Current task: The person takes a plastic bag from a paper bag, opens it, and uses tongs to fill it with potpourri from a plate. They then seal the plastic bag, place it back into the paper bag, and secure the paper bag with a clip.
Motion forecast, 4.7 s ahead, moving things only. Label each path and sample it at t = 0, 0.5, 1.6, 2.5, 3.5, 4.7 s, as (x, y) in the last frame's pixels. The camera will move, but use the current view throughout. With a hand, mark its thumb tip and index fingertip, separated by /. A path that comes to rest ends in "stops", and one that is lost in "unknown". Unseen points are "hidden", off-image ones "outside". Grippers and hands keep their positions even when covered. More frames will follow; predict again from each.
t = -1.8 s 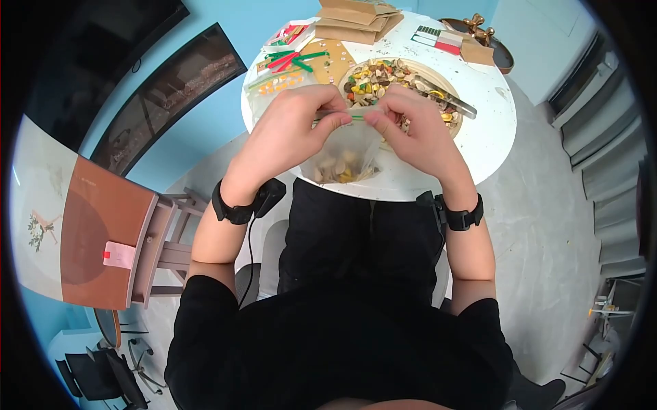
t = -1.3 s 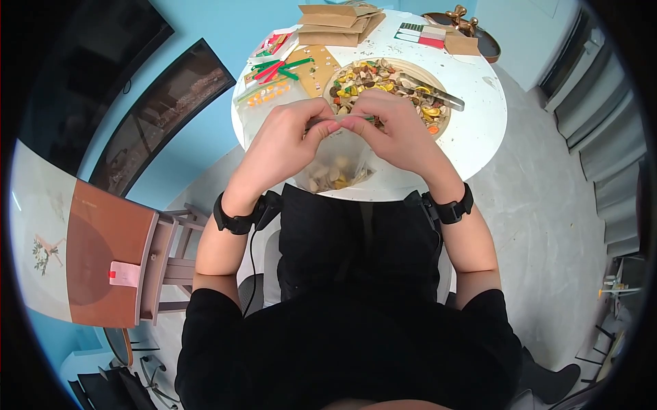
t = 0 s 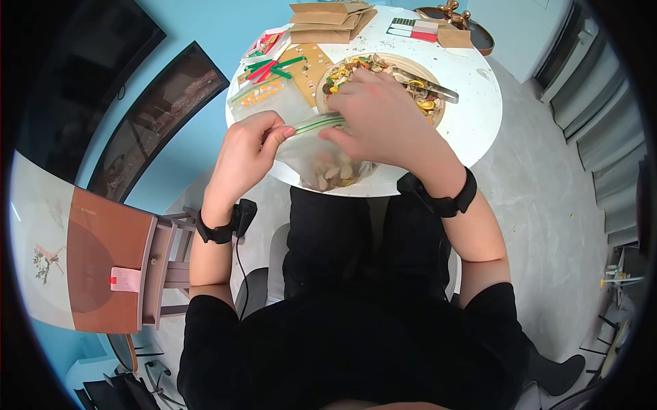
clear zip bag filled with potpourri: (323, 156) (322, 160) (308, 164) (300, 152) (285, 133) (218, 204)
brown paper bag with handles: (322, 13) (322, 13) (322, 13) (322, 13) (322, 13) (235, 118)
left hand: (290, 131)/(276, 134) (280, 140)/(269, 147) (277, 144)/(271, 142) (269, 137)/(263, 138) (244, 143)/(241, 145) (173, 180)/(193, 170)
right hand: (329, 128)/(343, 119) (305, 133)/(322, 126) (339, 131)/(356, 125) (326, 119)/(355, 112) (309, 55)/(322, 61) (326, 106)/(287, 91)

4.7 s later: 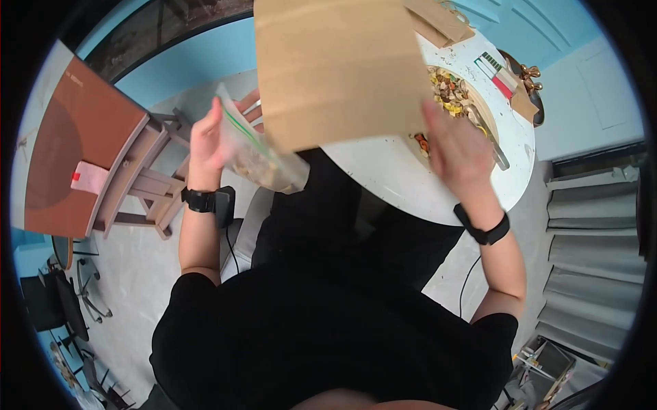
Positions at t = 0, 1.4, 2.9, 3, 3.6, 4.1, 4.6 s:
clear zip bag filled with potpourri: (259, 154) (252, 187) (304, 215) (296, 222) (255, 233) (86, 101) (338, 134)
brown paper bag with handles: (339, 72) (339, 166) (350, 148) (344, 139) (320, 115) (325, 108) (362, 100)
left hand: (210, 97)/(247, 99) (270, 139)/(281, 150) (296, 162)/(308, 147) (299, 174)/(305, 160) (229, 184)/(235, 185) unknown
right hand: (439, 130)/(428, 98) (358, 163)/(354, 161) (341, 125)/(361, 110) (343, 119)/(368, 109) (406, 71)/(406, 70) (382, 67)/(400, 78) (392, 66)/(415, 75)

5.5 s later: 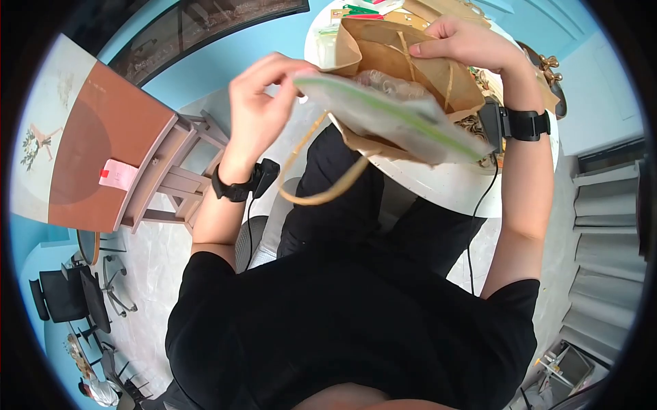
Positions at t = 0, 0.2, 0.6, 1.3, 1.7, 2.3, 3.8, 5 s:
clear zip bag filled with potpourri: (390, 113) (401, 94) (377, 77) (339, 115) (408, 81) (443, 84) hidden hidden
brown paper bag with handles: (402, 87) (396, 98) (368, 112) (356, 117) (409, 95) (416, 106) (311, 109) (321, 123)
green plastic sealing clip: (387, 26) (387, 26) (387, 26) (387, 26) (387, 26) (387, 26) (387, 26) (304, 47)
left hand: (299, 72)/(306, 65) (299, 49)/(302, 52) (297, 55)/(299, 61) (244, 64)/(247, 68) (336, 65)/(333, 41) (383, 88)/(376, 58) (244, 85)/(243, 69) (285, 86)/(288, 72)
right hand: (413, 49)/(453, 56) (422, 47)/(454, 56) (447, 69)/(429, 51) (465, 42)/(455, 76) outside (452, 127)/(471, 106) (385, 6)/(392, 9) (346, 71)/(354, 47)

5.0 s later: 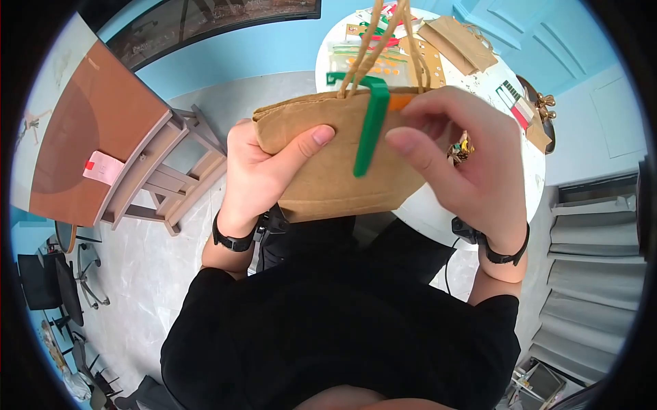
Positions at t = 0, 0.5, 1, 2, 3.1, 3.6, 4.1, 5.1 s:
brown paper bag with handles: (339, 159) (359, 173) (444, 129) (530, 88) hidden hidden hidden hidden
green plastic sealing clip: (373, 111) (432, 139) hidden hidden hidden hidden hidden hidden
clear zip bag with orange dots: (380, 70) (380, 70) (380, 70) (380, 70) (368, 142) (399, 246) (396, 226) (461, 165)
left hand: (328, 133)/(330, 114) (367, 133)/(364, 114) unknown
right hand: (402, 140)/(412, 115) (415, 152)/(432, 127) unknown

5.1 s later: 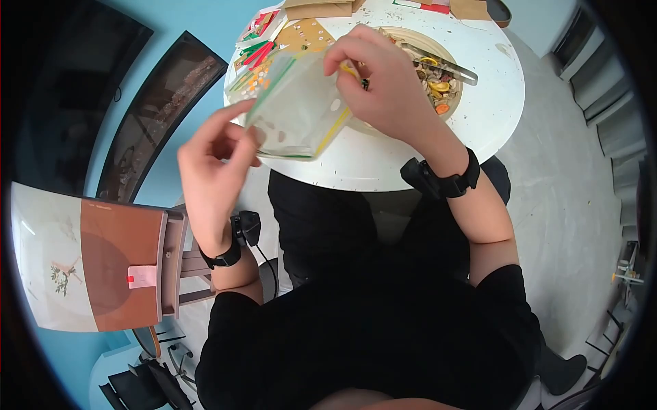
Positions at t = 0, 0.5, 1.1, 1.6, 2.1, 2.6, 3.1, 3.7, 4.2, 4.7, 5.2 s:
clear zip bag with orange dots: (296, 108) (280, 69) (300, 74) (306, 74) (312, 74) (304, 74) (306, 75) (309, 72) stops
metal tongs: (443, 64) (432, 60) (458, 60) (433, 67) (374, 59) (433, 54) (423, 59) (403, 39) (420, 67) (403, 49) (420, 33)
left hand: (243, 132)/(247, 105) (253, 53)/(250, 47) (280, 48)/(281, 49) (288, 47)/(288, 47) (295, 46)/(296, 47) (279, 48)/(281, 46) (285, 48)/(286, 47) (287, 46)/(290, 47) (289, 48)/(291, 47) (293, 47)/(295, 48) (286, 44)/(289, 43)
right hand: (344, 80)/(331, 74) (446, 68)/(454, 57) (465, 62)/(478, 65) (441, 69)/(451, 69) (389, 62)/(398, 58) (435, 54)/(450, 57) (430, 59)/(442, 64) (416, 48)/(424, 51) (428, 69)/(441, 72) (417, 54)/(424, 57) (433, 47)/(443, 57)

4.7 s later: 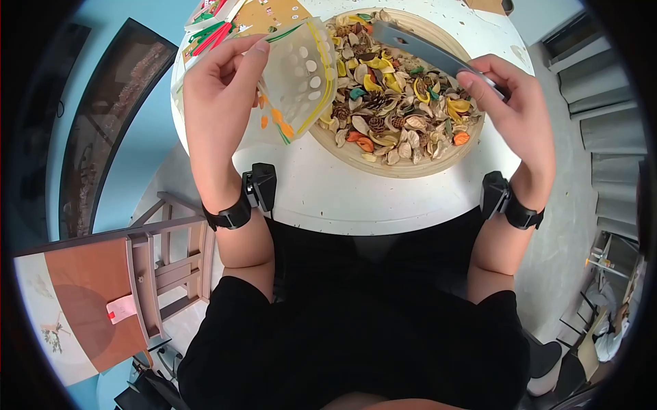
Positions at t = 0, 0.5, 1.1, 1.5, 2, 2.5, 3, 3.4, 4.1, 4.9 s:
clear zip bag with orange dots: (296, 82) (291, 75) (282, 81) (290, 83) (286, 88) (276, 82) (279, 79) (276, 83) (244, 71) (272, 79)
metal tongs: (433, 57) (463, 41) (452, 111) (453, 90) (357, 72) (437, 93) (436, 82) (343, 88) (395, 42) (454, 76)
left hand: (264, 45)/(266, 43) (251, 40)/(256, 36) (247, 44)/(255, 41) (259, 43)/(266, 42) (254, 45)/(263, 44) (239, 47)/(249, 44) (244, 46)/(253, 43) (240, 44)/(249, 42) (196, 45)/(211, 42) (236, 45)/(246, 44)
right hand: (460, 77)/(463, 78) (487, 76)/(488, 84) (462, 123)/(475, 126) (467, 109)/(477, 114) (392, 97)/(410, 94) (448, 104)/(460, 112) (446, 96)/(459, 99) (383, 114)/(404, 102) (405, 54)/(417, 48) (467, 89)/(477, 86)

